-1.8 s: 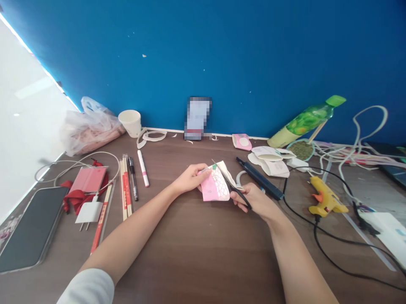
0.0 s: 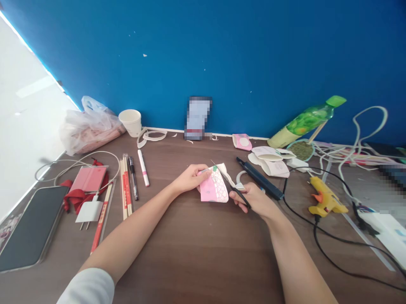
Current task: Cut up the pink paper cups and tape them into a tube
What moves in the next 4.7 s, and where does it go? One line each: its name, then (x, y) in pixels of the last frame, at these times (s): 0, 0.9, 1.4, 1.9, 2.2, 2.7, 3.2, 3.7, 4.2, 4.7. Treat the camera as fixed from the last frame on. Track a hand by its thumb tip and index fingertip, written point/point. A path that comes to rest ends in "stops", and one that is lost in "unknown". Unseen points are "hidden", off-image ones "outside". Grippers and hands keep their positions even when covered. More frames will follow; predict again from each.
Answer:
black-handled scissors: (233, 187) (239, 181) (239, 178) (235, 177) (227, 177) (243, 176) (233, 180) (247, 178) (241, 180) (250, 150)
pink and white paper cup section: (213, 185) (210, 182) (212, 175) (212, 181) (207, 180) (208, 186) (211, 187) (211, 187) (209, 186) (209, 183)
white curved paper strip: hidden (229, 171) (231, 171) (231, 172) (224, 174) (230, 169) (216, 179) (221, 169) (219, 167) (229, 150)
left hand: (217, 171)/(210, 179) (211, 167)/(207, 175) (207, 163)/(207, 168) (207, 163)/(203, 171) (200, 162)/(198, 170) (201, 166)/(203, 162) (216, 173)/(213, 176) (203, 160)/(206, 166) (211, 178)/(205, 169) (210, 172)/(207, 171)
right hand: (225, 193)/(238, 205) (234, 189)/(239, 202) (224, 182)/(225, 181) (226, 182)/(228, 184) (236, 184)/(229, 169) (236, 174)/(236, 169) (220, 182)/(221, 178) (232, 176)/(232, 171) (228, 176)/(231, 173) (242, 157)/(241, 157)

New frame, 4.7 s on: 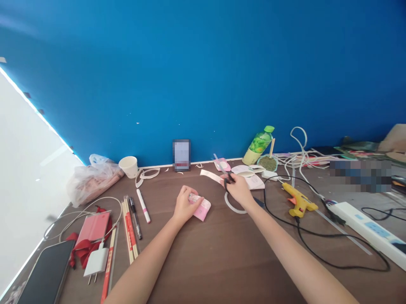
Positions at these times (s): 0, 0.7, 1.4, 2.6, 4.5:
black-handled scissors: (225, 173) (175, 161) (249, 168) (249, 176) hidden
white curved paper strip: (211, 176) (158, 167) stops
pale pink strawberry-print cup section: (253, 182) (253, 182) (252, 182) (181, 185) (181, 185)
pale pink strawberry-print cup section: (242, 170) (242, 170) (242, 170) (251, 174) (165, 187)
left hand: (201, 198)/(198, 197) (201, 198)/(199, 199) (201, 197)/(199, 199) (197, 196)/(193, 185) (199, 202)/(202, 192)
right hand: (221, 180)/(221, 180) (176, 167)/(178, 168) (253, 172)/(251, 171) (250, 179)/(254, 175) unknown

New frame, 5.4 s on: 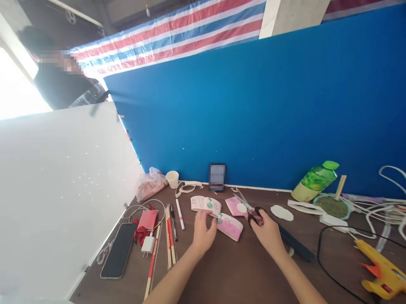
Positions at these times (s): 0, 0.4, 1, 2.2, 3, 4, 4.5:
black-handled scissors: (251, 210) (270, 247) (274, 236) (253, 244) (256, 247) stops
pink and white paper cup section: (229, 226) (232, 229) (232, 229) (220, 226) (223, 227) (224, 232) (191, 211)
left hand: (214, 221)/(215, 216) (272, 264)/(261, 241) (261, 233)/(259, 229) (224, 237)/(215, 218) (219, 229)/(215, 217) (231, 251)/(221, 221) (197, 217)/(191, 207)
right hand: (248, 218)/(250, 217) (258, 243)/(255, 239) (265, 244)/(261, 236) (249, 244)/(248, 238) (224, 234)/(230, 216) (230, 230)/(230, 222) (219, 219)/(220, 208)

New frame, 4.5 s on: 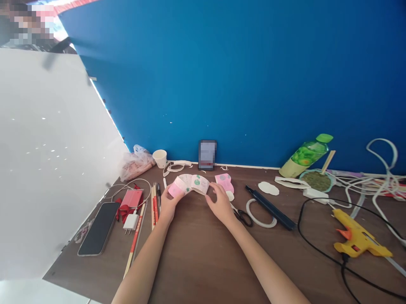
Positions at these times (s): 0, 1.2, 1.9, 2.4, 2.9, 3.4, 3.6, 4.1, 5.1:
pink and white paper cup section: (178, 187) (190, 193) (200, 205) (196, 199) stops
pale pink strawberry-print cup section: (200, 184) (207, 207) (216, 200) (222, 198) (216, 202) stops
left hand: (184, 192)/(178, 184) (187, 194)/(192, 187) (199, 211)/(200, 198) (198, 205)/(194, 192) (202, 210)/(198, 194) (204, 209)/(198, 194) (202, 207)/(197, 193) (204, 212)/(197, 195) (203, 214)/(195, 193)
right hand: (207, 195)/(208, 185) (208, 215)/(212, 198) (213, 205)/(221, 191) (221, 199)/(228, 191) (213, 205)/(218, 192) (217, 207)/(217, 191) (219, 205)/(218, 191) (217, 208)/(218, 192) (213, 209)/(217, 192)

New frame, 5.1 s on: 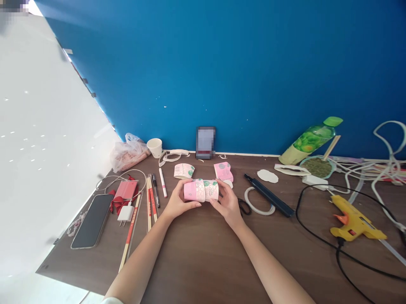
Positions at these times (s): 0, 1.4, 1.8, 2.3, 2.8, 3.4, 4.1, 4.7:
left hand: (201, 203)/(193, 182) (200, 204)/(195, 183) (199, 204)/(194, 185) (199, 204)/(195, 183) (198, 204)/(193, 187) (196, 195)/(191, 188) (195, 194)/(190, 186) (196, 198)/(190, 185)
right hand: (211, 198)/(216, 180) (212, 198)/(216, 182) (212, 197)/(216, 182) (213, 195)/(216, 182) (215, 198)/(215, 182) (210, 199)/(210, 195) (211, 196)/(211, 195) (210, 195)/(209, 198)

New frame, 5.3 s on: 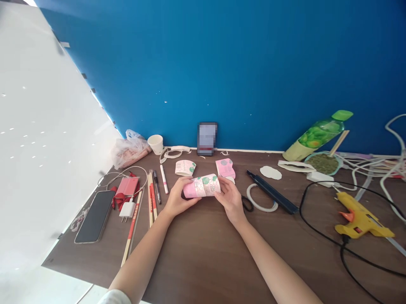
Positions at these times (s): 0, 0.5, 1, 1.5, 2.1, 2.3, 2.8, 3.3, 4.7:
pink and white paper cup section: (193, 188) (196, 189) (197, 190) (173, 177) (159, 171) (161, 171) (186, 184) (195, 193) (195, 194)
pale pink strawberry-print cup section: (211, 185) (212, 187) (212, 188) (185, 167) (166, 160) (168, 160) (200, 179) (212, 192) (213, 195)
pale pink strawberry-print cup section: (185, 168) (185, 168) (185, 168) (184, 171) (182, 174) (184, 173) (231, 188) (234, 194) (229, 196)
left hand: (199, 198)/(193, 181) (196, 196)/(197, 184) (197, 196)/(199, 184) (181, 182)/(171, 171) (166, 172)/(156, 168) (168, 173)/(158, 168) (191, 191)/(186, 177) (200, 202)/(198, 185) (200, 200)/(197, 187)
right hand: (215, 192)/(218, 178) (215, 191)/(218, 179) (214, 192)/(217, 180) (215, 184)/(215, 176) (196, 176)/(174, 166) (194, 180)/(183, 165) (233, 192)/(235, 179) (235, 197)/(235, 183) (233, 202)/(229, 183)

